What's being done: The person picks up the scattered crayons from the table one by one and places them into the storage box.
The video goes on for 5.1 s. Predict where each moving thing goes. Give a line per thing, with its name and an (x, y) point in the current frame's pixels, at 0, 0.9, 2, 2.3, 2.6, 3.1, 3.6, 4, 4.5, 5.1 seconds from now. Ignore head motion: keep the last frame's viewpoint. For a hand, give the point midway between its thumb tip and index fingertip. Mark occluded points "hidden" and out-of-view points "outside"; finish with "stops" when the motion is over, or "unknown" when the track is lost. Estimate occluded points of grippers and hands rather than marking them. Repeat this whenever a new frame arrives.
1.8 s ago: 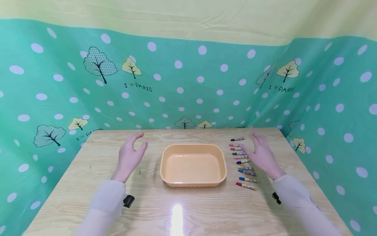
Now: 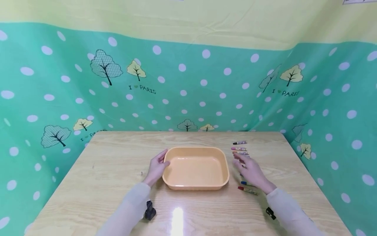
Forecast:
black crayon: (240, 142) (240, 142) (241, 141) (242, 138) (239, 136) (228, 135) (209, 142) (201, 149) (195, 153) (195, 159)
right hand: (233, 157) (241, 139) (244, 142) (245, 140) (242, 137) (230, 137) (211, 144) (204, 151) (196, 155) (196, 161)

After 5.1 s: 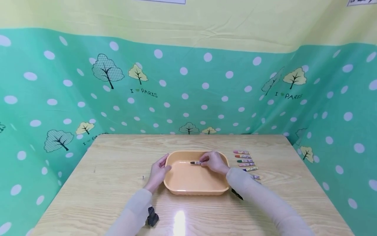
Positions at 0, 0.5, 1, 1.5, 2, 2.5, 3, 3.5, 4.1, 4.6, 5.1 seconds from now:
pink crayon: (242, 152) (242, 152) (242, 152) (242, 152) (242, 152) (242, 152) (242, 152) (240, 151) (241, 151) (239, 146) (224, 147)
right hand: (198, 164) (199, 164) (197, 163) (197, 156) (220, 145) (242, 147) (242, 150) (242, 152) (243, 152) (242, 148) (227, 148)

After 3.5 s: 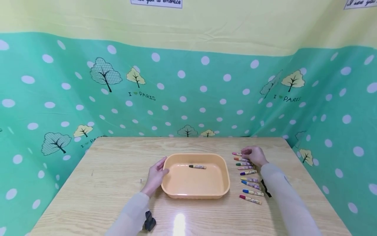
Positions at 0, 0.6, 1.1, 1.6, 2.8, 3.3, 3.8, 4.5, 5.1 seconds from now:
pink crayon: (239, 154) (240, 154) (238, 149) (222, 150) (196, 163) (196, 167) stops
right hand: (241, 155) (242, 155) (240, 151) (225, 151) (198, 164) (198, 169) (199, 168) (196, 163) (220, 151)

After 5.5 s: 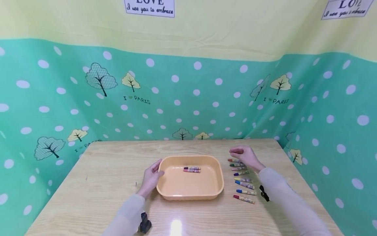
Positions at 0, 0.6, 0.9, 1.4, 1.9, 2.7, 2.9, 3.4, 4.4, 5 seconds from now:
orange crayon: (235, 160) (235, 160) (234, 161) (234, 159) (234, 154) (207, 156) (201, 159) (194, 166) (190, 171) (190, 172)
right hand: (229, 153) (236, 159) (236, 160) (235, 161) (235, 155) (209, 157) (201, 161) (195, 169) (189, 173) (189, 170)

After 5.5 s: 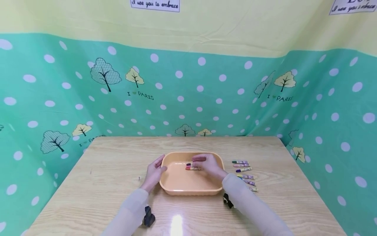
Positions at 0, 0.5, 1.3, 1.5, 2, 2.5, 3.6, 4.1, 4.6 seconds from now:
green crayon: (240, 162) (240, 162) (240, 162) (240, 162) (238, 160) (238, 155) (208, 160) (194, 163) (192, 166)
right hand: (190, 162) (210, 152) (239, 157) (239, 159) (239, 162) (241, 157) (210, 161) (194, 165) (192, 168)

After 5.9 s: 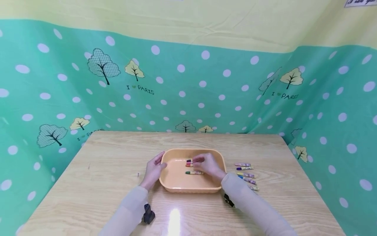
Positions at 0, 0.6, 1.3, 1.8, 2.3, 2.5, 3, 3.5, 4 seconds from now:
pale peach crayon: (243, 165) (243, 165) (243, 165) (243, 165) (243, 165) (242, 164) (241, 163) (238, 156) (226, 155)
right hand: (190, 165) (193, 160) (232, 154) (242, 160) (242, 163) (241, 164) (241, 163) (239, 156) (226, 154)

